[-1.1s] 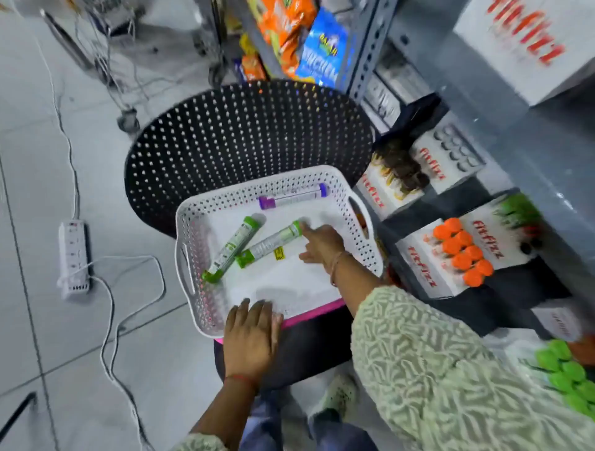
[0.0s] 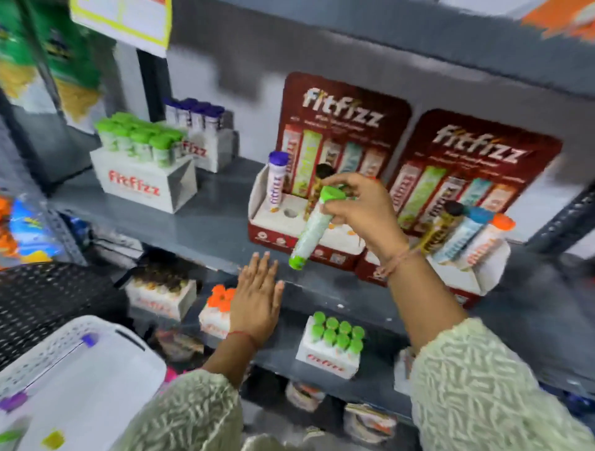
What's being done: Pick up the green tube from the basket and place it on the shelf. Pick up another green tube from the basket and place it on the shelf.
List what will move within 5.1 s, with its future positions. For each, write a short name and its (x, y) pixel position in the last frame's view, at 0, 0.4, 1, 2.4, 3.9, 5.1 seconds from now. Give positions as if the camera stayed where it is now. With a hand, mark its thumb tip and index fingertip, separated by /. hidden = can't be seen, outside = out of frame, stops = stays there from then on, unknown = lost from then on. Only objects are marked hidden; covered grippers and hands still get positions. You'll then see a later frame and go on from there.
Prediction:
green fitfizz tube: (314, 229) (299, 186) (299, 184) hidden (295, 190) (295, 190)
green fitfizz tube: hidden hidden hidden outside (435, 223) (419, 227)
left hand: (279, 274)/(269, 266) (260, 256)/(247, 255) (261, 259)/(249, 257) outside (353, 297)/(335, 288) (352, 292)/(333, 279)
right hand: (318, 209)/(317, 185) (314, 165)/(295, 153) (305, 169)/(299, 154) (4, 446)/outside (444, 205)/(432, 186) (429, 217)/(408, 190)

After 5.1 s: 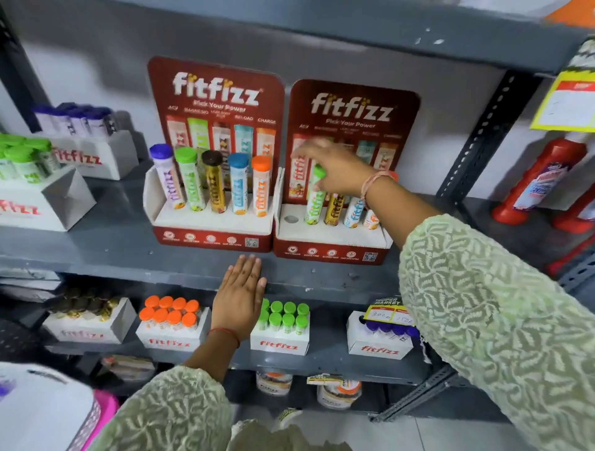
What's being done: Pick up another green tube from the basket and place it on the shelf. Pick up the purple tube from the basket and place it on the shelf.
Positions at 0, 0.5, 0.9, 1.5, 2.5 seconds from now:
purple fitfizz tube: outside outside outside (120, 292) (295, 185)
left hand: (262, 271)/(251, 263) outside outside (88, 373)/(71, 371) (238, 266)/(227, 267)
right hand: (320, 184)/(296, 162) (39, 395)/(33, 395) outside (137, 290)/(124, 274) (306, 174)/(293, 160)

